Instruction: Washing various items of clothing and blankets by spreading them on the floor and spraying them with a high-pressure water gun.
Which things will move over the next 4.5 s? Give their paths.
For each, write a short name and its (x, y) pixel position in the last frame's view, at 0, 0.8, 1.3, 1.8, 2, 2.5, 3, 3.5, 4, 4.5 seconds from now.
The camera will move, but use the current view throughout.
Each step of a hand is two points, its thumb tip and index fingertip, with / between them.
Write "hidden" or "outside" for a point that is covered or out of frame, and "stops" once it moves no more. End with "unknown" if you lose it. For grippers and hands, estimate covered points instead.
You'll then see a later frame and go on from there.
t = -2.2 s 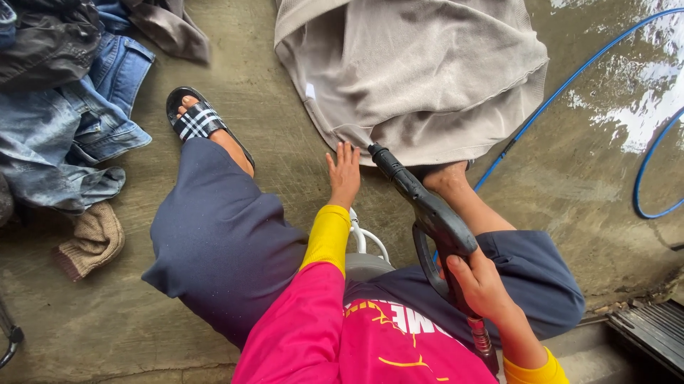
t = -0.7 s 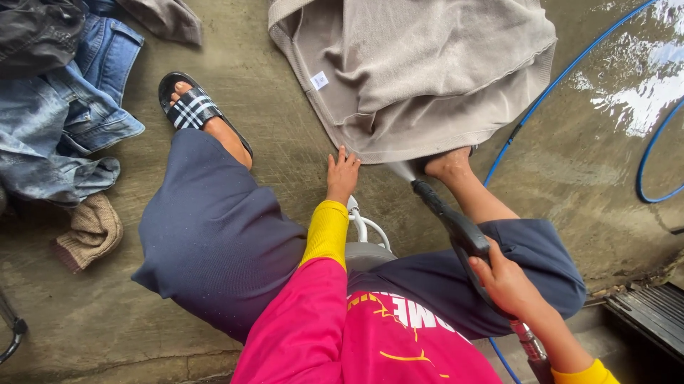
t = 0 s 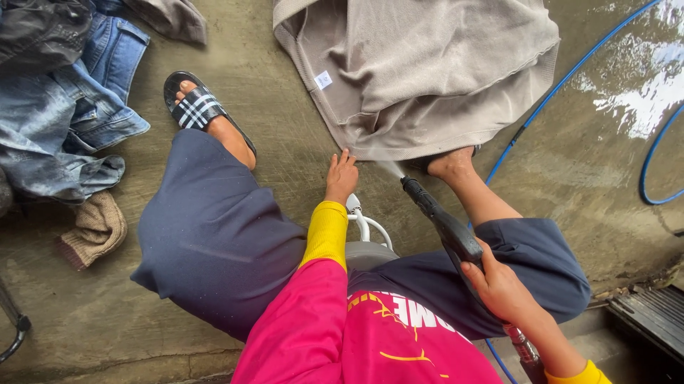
beige knit cardigan: (419, 69) (423, 63) (422, 66) (418, 62) (421, 62) (427, 64) (427, 60) (431, 59) (408, 54) (401, 48)
black pressure washer gun: (452, 233) (468, 214) (447, 216) (438, 211) (437, 211) (432, 210) (455, 204) (454, 196) (425, 201) (414, 194)
left hand: (353, 172)/(354, 170) (375, 194)/(365, 182) (349, 154)/(352, 135) (350, 142)/(352, 138) (349, 143)/(352, 140) (367, 167)/(369, 167) (354, 112)/(352, 108) outside (345, 142)/(339, 115) (341, 132)/(342, 134)
right hand: (465, 265)/(470, 241) (482, 255)/(478, 262) (462, 253)/(463, 256) (455, 251)/(456, 258) (452, 247)/(454, 253) (449, 248)/(450, 251) (468, 242)/(464, 249) (467, 238)/(462, 243) (440, 238)/(439, 236) (429, 234)/(430, 230)

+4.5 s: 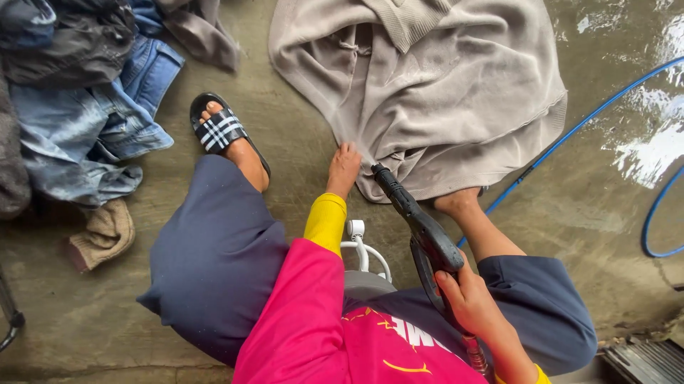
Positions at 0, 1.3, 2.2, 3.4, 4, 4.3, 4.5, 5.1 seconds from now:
beige knit cardigan: (422, 85) (434, 96) (433, 100) (432, 98) (429, 96) (432, 95) (431, 98) (436, 107)
black pressure washer gun: (427, 230) (416, 246) (448, 242) (451, 241) (426, 251) (430, 251) (437, 249) (444, 228)
left hand: (356, 158)/(357, 159) (386, 207)/(382, 199) (381, 229)/(383, 203) (379, 225)/(384, 202) (381, 226)/(379, 208) (379, 206)/(378, 201) (376, 199)/(376, 198) (383, 250)/(380, 249)
right hand: (440, 272)/(441, 268) (432, 286)/(432, 261) (459, 281)/(460, 288) (463, 288)/(461, 296) (440, 291)/(440, 272) (445, 294)/(445, 286) (452, 289)/(449, 277) (456, 265)/(454, 248)

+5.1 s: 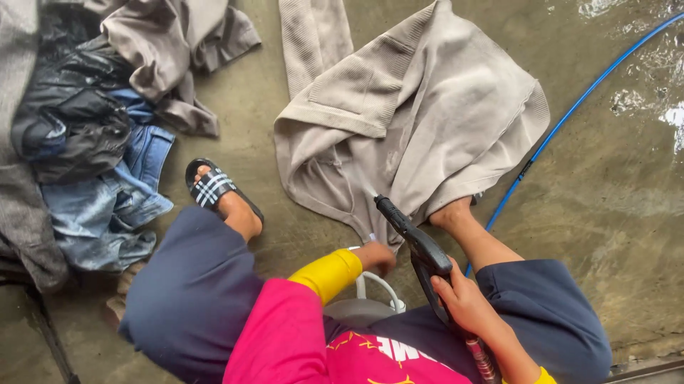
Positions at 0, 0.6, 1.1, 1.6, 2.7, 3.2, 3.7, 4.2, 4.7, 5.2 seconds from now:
beige knit cardigan: (408, 126) (411, 129) (380, 112) (383, 113) (386, 110) (395, 123) stops
black pressure washer gun: (420, 243) (449, 231) (442, 230) (393, 244) (379, 242) (373, 231) (381, 243) (389, 249) (385, 244) (378, 238)
left hand: (384, 273)/(381, 273) (368, 137)/(365, 127) (249, 53)/(234, 34) (352, 213)/(340, 187) (348, 214)/(354, 206) (390, 247)/(390, 241) (364, 240)/(351, 215) (371, 243)/(352, 215) (372, 243)/(357, 217) (370, 244)/(355, 223)
right hand: (435, 280)/(435, 263) (456, 264)/(455, 267) (453, 271)/(451, 275) (410, 280)/(410, 265) (395, 278)/(398, 266) (389, 267)/(388, 248) (400, 277)/(400, 263) (404, 276)/(405, 261) (402, 275)/(402, 263) (395, 201)/(394, 181)

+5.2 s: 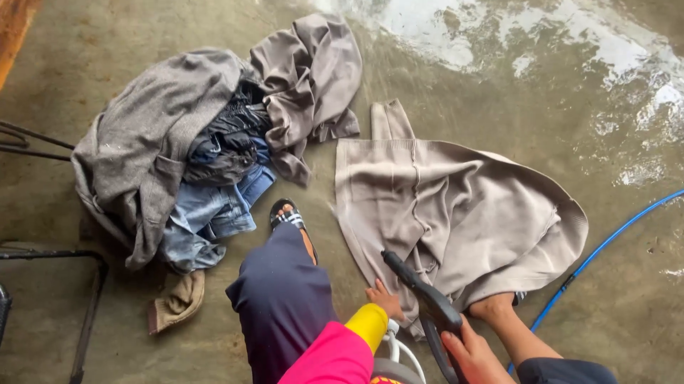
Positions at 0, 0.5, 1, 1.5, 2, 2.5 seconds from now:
black pressure washer gun: (430, 300) (446, 287) (439, 265) (428, 218) (412, 274) (416, 283)
left hand: (406, 322)/(393, 299) (405, 315)/(397, 299) (400, 301)/(397, 300) (401, 302)/(396, 300) (402, 303)/(396, 301) (402, 308)/(398, 302)
right hand: (452, 267)/(451, 252) (462, 328)/(459, 317) (449, 300)/(453, 288) (434, 241)/(437, 249) (423, 293)/(425, 296) (425, 306)/(429, 307)

